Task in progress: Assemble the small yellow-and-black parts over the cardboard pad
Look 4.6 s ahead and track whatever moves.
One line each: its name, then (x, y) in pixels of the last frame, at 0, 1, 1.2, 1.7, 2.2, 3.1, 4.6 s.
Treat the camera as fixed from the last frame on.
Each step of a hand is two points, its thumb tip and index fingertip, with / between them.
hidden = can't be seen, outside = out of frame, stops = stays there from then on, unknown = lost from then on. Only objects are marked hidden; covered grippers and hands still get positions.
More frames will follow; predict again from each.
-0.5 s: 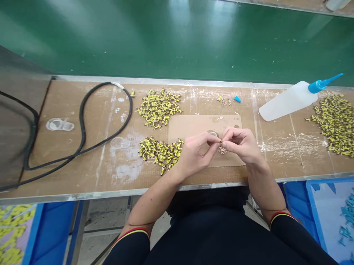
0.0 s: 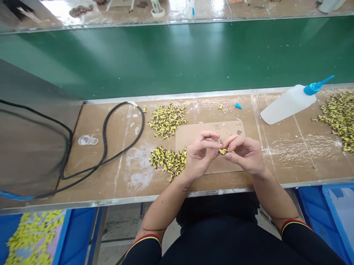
small yellow-and-black part: hidden hidden hidden hidden (194, 147) (201, 140) (211, 143)
left hand: (223, 152)/(222, 149) (153, 122)/(152, 119) (162, 129)/(164, 130) (190, 157)/(193, 156) (194, 150)/(196, 150) (203, 139)/(197, 133) (213, 138)/(210, 135)
right hand: (223, 157)/(228, 156) (237, 135)/(238, 130) (233, 143)/(232, 139) (230, 149)/(228, 152) (232, 144)/(232, 148) (229, 138)/(230, 144) (225, 139)/(223, 142)

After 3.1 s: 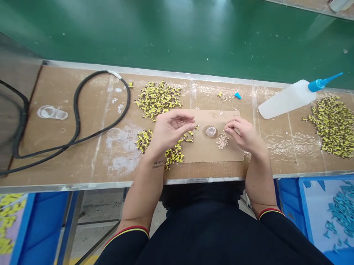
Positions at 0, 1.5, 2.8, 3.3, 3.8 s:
small yellow-and-black part: (197, 127) (208, 131) (196, 120) (200, 121) (218, 133)
tiny beige peg: hidden (220, 129) (214, 127) (225, 124) (224, 131)
left hand: (199, 125)/(193, 119) (211, 125)/(207, 122) (197, 116)/(191, 113) (203, 121)/(194, 114) (217, 134)/(215, 130)
right hand: (226, 128)/(226, 134) (223, 128)/(219, 131) (218, 128)/(216, 131) (227, 123)/(225, 124) (225, 130)/(224, 130)

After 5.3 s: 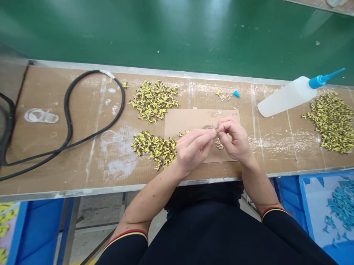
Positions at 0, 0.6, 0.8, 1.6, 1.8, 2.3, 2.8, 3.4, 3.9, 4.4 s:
left hand: (213, 136)/(218, 136) (214, 136)/(211, 128) (214, 136)/(209, 127) (213, 136)/(202, 130) (214, 137)/(202, 130) (214, 137)/(203, 131) (215, 137)/(200, 133) (162, 106)/(149, 107) (134, 96)/(128, 98) (168, 128)/(172, 126)
right hand: (217, 132)/(218, 136) (218, 133)/(217, 135) (217, 133)/(217, 135) (215, 133)/(214, 135) (216, 133)/(215, 136) (216, 135)/(216, 136) (215, 135)/(216, 137) (238, 131)/(247, 117) (235, 127)/(235, 122) (237, 121)/(235, 123)

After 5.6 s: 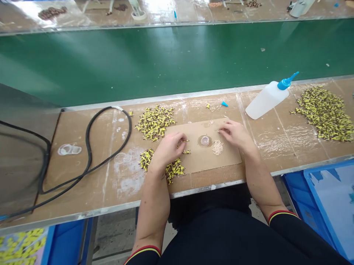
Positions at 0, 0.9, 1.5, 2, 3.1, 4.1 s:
small yellow-and-black part: (187, 140) (186, 134) (207, 142) (208, 148) (190, 133) (191, 134)
left hand: (185, 143)/(186, 145) (186, 137)/(188, 127) (205, 145)/(209, 145) (210, 149)/(211, 152) (192, 135)/(191, 129) (192, 136)/(191, 133)
right hand: (220, 131)/(218, 133) (226, 139)/(226, 142) (216, 139)/(213, 141) (209, 153)/(209, 152) (210, 138)/(209, 140) (209, 139)/(209, 140)

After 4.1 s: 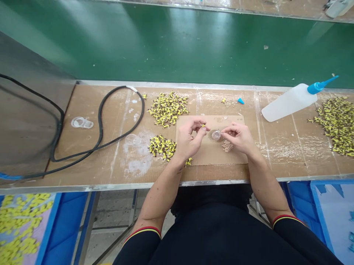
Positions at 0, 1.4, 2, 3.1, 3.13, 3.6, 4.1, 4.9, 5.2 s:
small yellow-and-black part: (205, 126) (222, 136) (222, 136) (220, 135) (221, 135) (221, 137) (142, 110) hidden hidden
left hand: (206, 128)/(205, 124) (225, 140)/(221, 139) (225, 140)/(221, 139) (218, 139)/(222, 140) (218, 139)/(222, 140) (218, 140)/(222, 142) (142, 113)/(142, 111) (189, 139)/(191, 137) (187, 136)/(190, 139)
right hand: (220, 134)/(220, 135) (224, 137)/(223, 138) (223, 137)/(222, 139) (222, 138)/(221, 140) (222, 138)/(221, 140) (222, 139)/(220, 142) (224, 139)/(226, 126) (242, 124)/(241, 122) (239, 132)/(235, 131)

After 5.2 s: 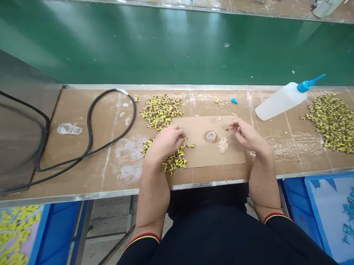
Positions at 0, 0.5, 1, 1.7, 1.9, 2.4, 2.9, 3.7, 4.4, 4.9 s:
small yellow-and-black part: hidden (185, 134) (206, 140) (214, 139) (214, 138) (188, 120) (189, 120) (196, 124) (209, 136) (213, 137)
left hand: (181, 138)/(185, 141) (180, 136)/(182, 140) (202, 140)/(206, 143) (216, 141)/(216, 144) (214, 139)/(214, 142) (192, 123)/(187, 114) (193, 121)/(191, 118) (199, 127)/(198, 121) (217, 141)/(211, 136) (216, 140)/(214, 136)
right hand: (234, 132)/(229, 131) (228, 140)/(228, 143) (226, 135)/(226, 138) (215, 140)/(214, 141) (216, 137)/(215, 140) (218, 134)/(219, 137) (217, 134)/(216, 136) (220, 132)/(219, 134) (221, 136)/(220, 137) (220, 136)/(219, 139)

